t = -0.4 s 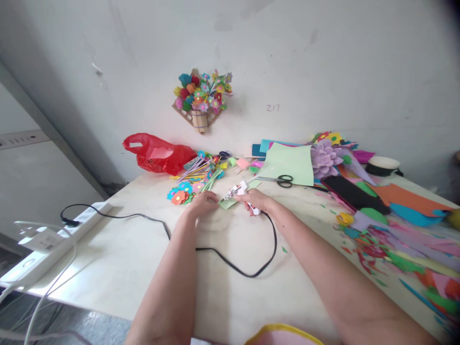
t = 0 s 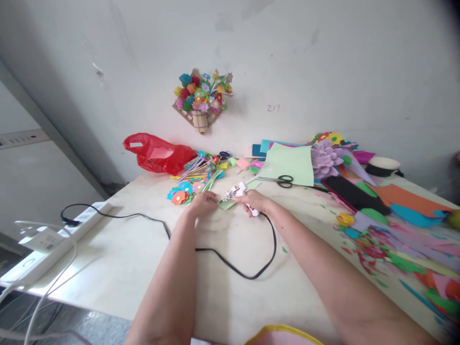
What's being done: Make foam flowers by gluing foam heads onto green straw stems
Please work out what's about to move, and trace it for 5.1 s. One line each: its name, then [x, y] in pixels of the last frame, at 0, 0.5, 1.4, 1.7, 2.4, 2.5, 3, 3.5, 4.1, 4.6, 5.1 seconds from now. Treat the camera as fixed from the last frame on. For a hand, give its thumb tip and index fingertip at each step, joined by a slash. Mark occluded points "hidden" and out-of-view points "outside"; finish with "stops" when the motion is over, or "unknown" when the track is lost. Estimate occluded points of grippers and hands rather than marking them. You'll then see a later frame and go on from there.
white hot glue gun: [239, 190] [253, 179] [254, 184] [252, 184] [248, 186] [248, 187] [255, 184] [258, 182] stops
left hand: [216, 206]/[218, 203] [212, 202]/[216, 201] [221, 194]/[221, 194] [225, 195]/[224, 191] [227, 196]/[225, 188] [227, 196]/[224, 188] [228, 198]/[224, 187] [228, 197]/[232, 191] [228, 199]/[235, 195] [225, 193]/[227, 189] [230, 197]/[230, 189]
right hand: [232, 199]/[243, 205] [246, 185]/[252, 193] [248, 191]/[254, 197] [245, 192]/[252, 199] [241, 195]/[249, 204] [241, 195]/[249, 204] [249, 192]/[257, 200] [253, 188]/[258, 196] stops

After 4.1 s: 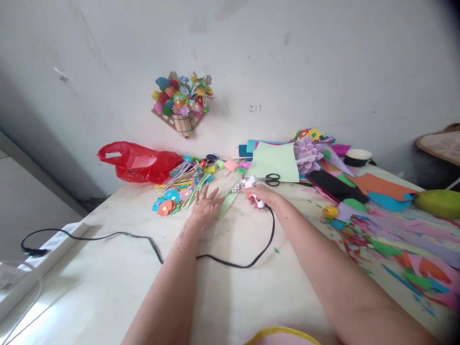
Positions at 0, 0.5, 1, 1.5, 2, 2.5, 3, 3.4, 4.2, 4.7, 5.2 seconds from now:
left hand: [217, 204]/[224, 199] [214, 198]/[217, 194] [219, 202]/[219, 194] [226, 203]/[227, 195] [231, 204]/[230, 195] [220, 197]/[221, 199] [223, 204]/[223, 206] [232, 201]/[230, 192] [236, 200]/[234, 194] [237, 200]/[234, 189] [227, 195]/[223, 183]

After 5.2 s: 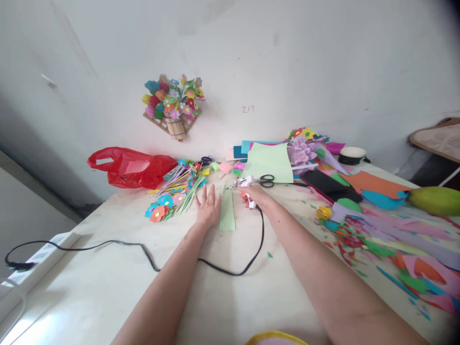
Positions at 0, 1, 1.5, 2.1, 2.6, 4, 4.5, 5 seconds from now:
left hand: [220, 199]/[216, 187] [227, 196]/[224, 189] [228, 196]/[225, 191] [230, 196]/[226, 190] [230, 196]/[226, 184] [230, 191]/[225, 187] [230, 191]/[224, 181] [231, 192]/[228, 181]

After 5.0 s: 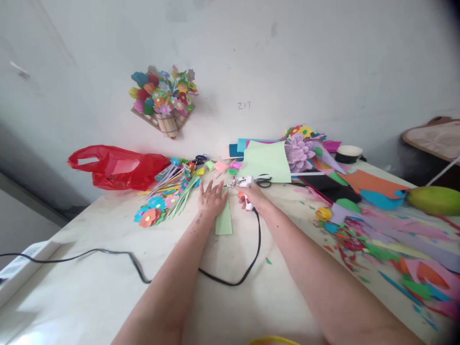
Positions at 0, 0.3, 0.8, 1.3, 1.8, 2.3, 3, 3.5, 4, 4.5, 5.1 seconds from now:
white hot glue gun: [245, 182] [247, 181] [246, 181] [245, 182] [243, 180] [220, 184] [197, 187] [196, 188] stops
light green paper strip: [224, 211] [224, 211] [224, 211] [222, 211] [206, 198] [176, 184] [181, 177] [209, 179] [239, 192] [241, 196] [243, 199]
left hand: [227, 193]/[224, 181] [213, 190]/[207, 181] [218, 196]/[214, 196] [216, 195]/[216, 196] [200, 183]/[195, 182] [174, 176]/[172, 172] [175, 169]/[171, 167] [200, 169]/[196, 167] [231, 181]/[226, 177] [236, 184]/[233, 187] [237, 185]/[235, 191]
right hand: [235, 187]/[237, 192] [237, 186]/[239, 193] [236, 186]/[238, 192] [236, 185]/[238, 192] [237, 180]/[236, 189] [231, 194]/[227, 185] [209, 193]/[209, 188] [220, 179]/[219, 188] [230, 192]/[230, 190] [232, 196]/[232, 192] [233, 194]/[232, 191]

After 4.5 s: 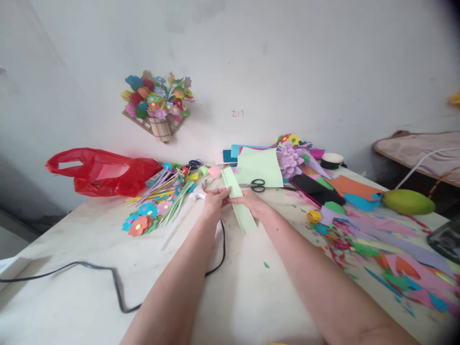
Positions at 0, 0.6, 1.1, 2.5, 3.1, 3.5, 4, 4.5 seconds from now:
light green paper strip: [239, 200] [240, 203] [241, 205] [241, 213] [241, 213] [237, 206] [231, 197] [228, 190]
left hand: [233, 188]/[229, 192] [234, 190]/[231, 195] [234, 189]/[230, 195] [219, 185]/[217, 186] [218, 183]/[215, 187] [216, 180]/[214, 186] [220, 183]/[217, 189] [227, 187]/[225, 193]
right hand: [229, 201]/[228, 197] [229, 199]/[229, 196] [229, 199]/[229, 197] [226, 206]/[227, 208] [225, 207]/[226, 209] [227, 208]/[228, 209] [227, 208]/[227, 207] [227, 203]/[229, 202]

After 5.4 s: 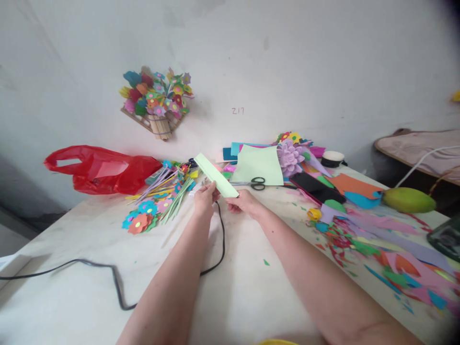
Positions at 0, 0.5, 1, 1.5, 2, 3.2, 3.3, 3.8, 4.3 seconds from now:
light green paper strip: [216, 176] [218, 180] [222, 182] [223, 183] [222, 181] [202, 177] stops
black-handled scissors: [250, 183] [250, 184] [250, 185] [252, 188] [246, 189] [236, 195] [234, 196] [226, 197] [224, 196]
left hand: [217, 181]/[215, 186] [217, 183]/[215, 186] [219, 183]/[218, 186] [219, 184]/[218, 187] [217, 183]/[216, 183] [202, 182]/[200, 182] stops
right hand: [224, 200]/[228, 203] [254, 183]/[253, 185] [260, 189]/[257, 186] [257, 196]/[256, 191] [247, 197]/[242, 189] [241, 195]/[237, 205] [237, 197]/[234, 206] [229, 197]/[227, 206] [226, 195]/[225, 207]

